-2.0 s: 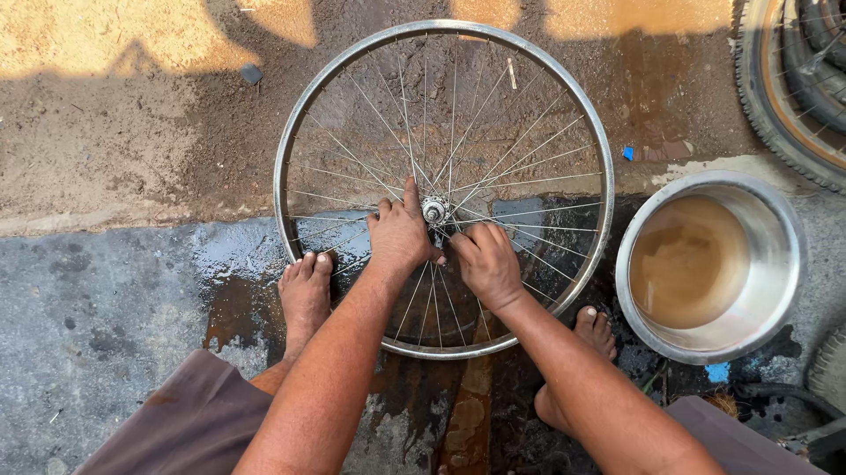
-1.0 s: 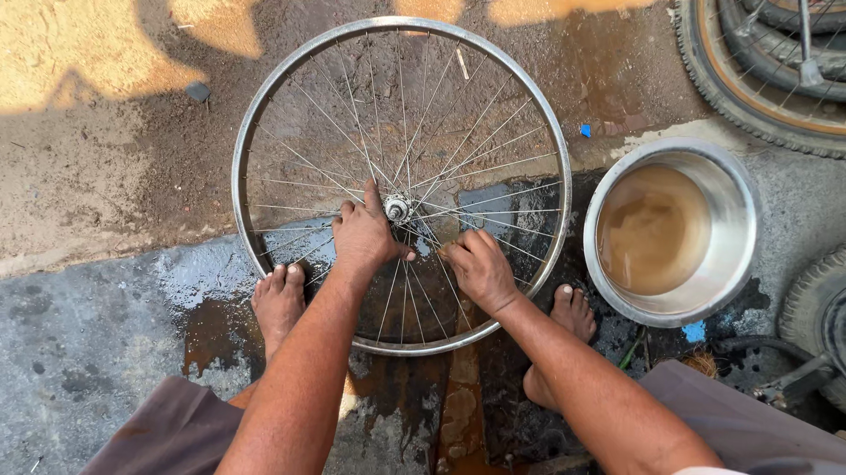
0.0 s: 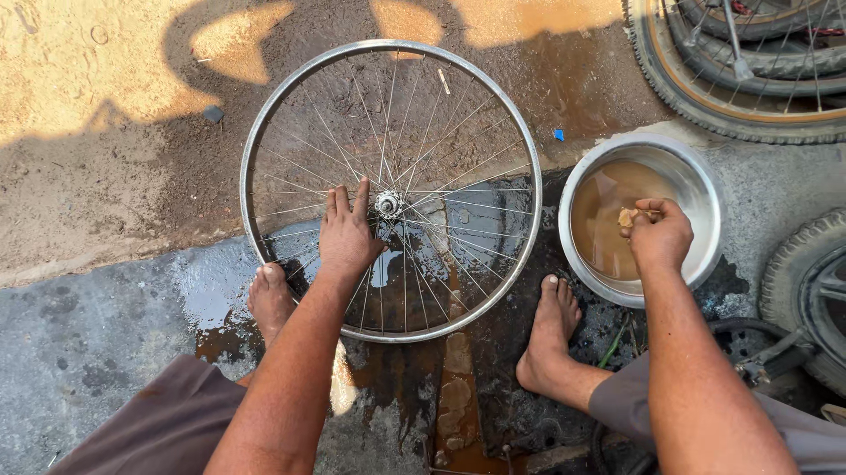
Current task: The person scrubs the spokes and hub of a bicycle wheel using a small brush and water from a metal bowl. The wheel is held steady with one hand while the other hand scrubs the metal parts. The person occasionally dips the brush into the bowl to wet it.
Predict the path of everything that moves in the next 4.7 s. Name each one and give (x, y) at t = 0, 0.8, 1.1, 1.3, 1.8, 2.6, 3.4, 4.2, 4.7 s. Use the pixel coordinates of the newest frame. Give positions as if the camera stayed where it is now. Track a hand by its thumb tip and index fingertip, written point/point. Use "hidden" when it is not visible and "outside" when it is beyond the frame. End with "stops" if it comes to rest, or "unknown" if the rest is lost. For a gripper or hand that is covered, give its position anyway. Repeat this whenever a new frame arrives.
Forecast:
small orange-brown scrubbing brush: (631, 218) (503, 212) (492, 224) (485, 232) (445, 227) hidden hidden hidden (504, 232)
left hand: (383, 249)/(362, 177) (390, 244)/(369, 169) (389, 238)/(373, 164) (389, 239)/(372, 163) (389, 239)/(377, 176) (388, 238)/(376, 179) (388, 235)/(374, 179) (393, 238)/(381, 181) (403, 241)/(375, 187)
right hand: (633, 213)/(631, 203) (509, 212)/(507, 199) (491, 227)/(487, 225) (494, 231)/(488, 225) (450, 227)/(449, 226) (491, 229)/(493, 226) (457, 248)/(460, 248) (444, 239)/(447, 240) (500, 238)/(501, 236)

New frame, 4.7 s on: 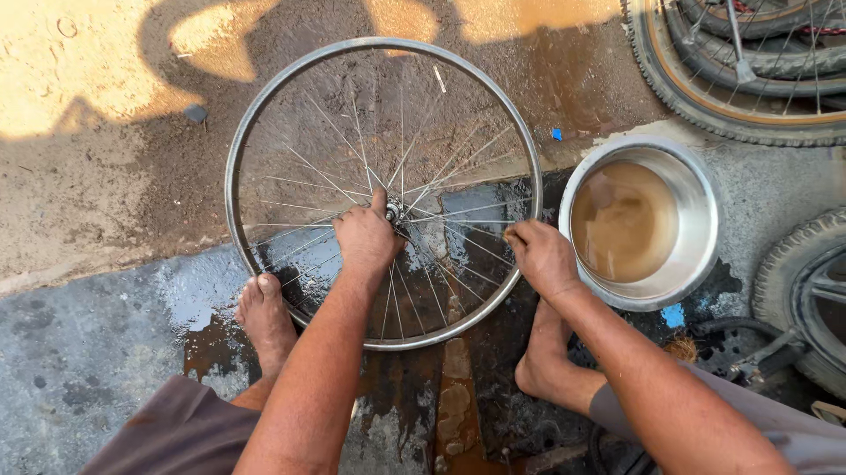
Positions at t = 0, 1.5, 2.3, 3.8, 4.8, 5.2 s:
silver spoked bicycle wheel: (387, 199) (382, 194) (364, 196) (363, 188) (369, 192) (377, 192)
small orange-brown scrubbing brush: (510, 237) (480, 254) (618, 244) (607, 232) (617, 223) (579, 234)
left hand: (406, 247)/(377, 191) (404, 243)/(370, 188) (392, 243)/(352, 192) (393, 240)/(353, 188) (397, 242)/(360, 192) (396, 241)/(362, 190)
right hand: (506, 244)/(507, 241) (488, 258)/(481, 244) (623, 255)/(624, 240) (609, 235)/(608, 225) (638, 217)/(630, 208) (590, 210)/(587, 189)

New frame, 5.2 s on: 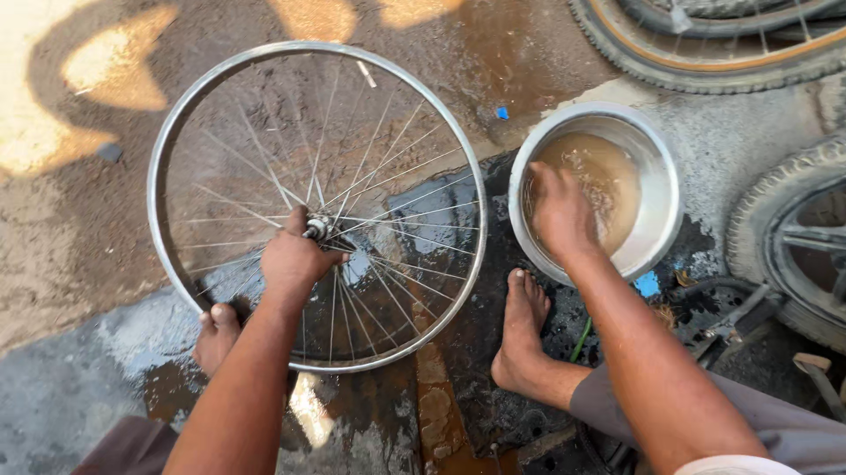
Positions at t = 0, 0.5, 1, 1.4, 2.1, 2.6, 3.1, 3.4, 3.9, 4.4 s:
small orange-brown scrubbing brush: (540, 221) (488, 246) (433, 273) (415, 268) (381, 261) (379, 259) (434, 267) (429, 242) hidden hidden
left hand: (346, 261)/(301, 213) (343, 259)/(300, 215) (345, 260)/(302, 212) (345, 262)/(299, 213) (350, 263)/(300, 211) (351, 261)/(304, 211) (351, 258)/(303, 209) (349, 260)/(300, 210) (353, 257)/(297, 216) (332, 244)/(295, 176)
right hand: (544, 198)/(538, 176) (433, 274)/(430, 269) (438, 274)/(437, 270) (407, 270)/(396, 265) (415, 261)/(407, 245) (392, 264)/(386, 258) (441, 275)/(431, 267) (414, 267)/(405, 261) (451, 255)/(441, 248) (451, 208)/(446, 200)

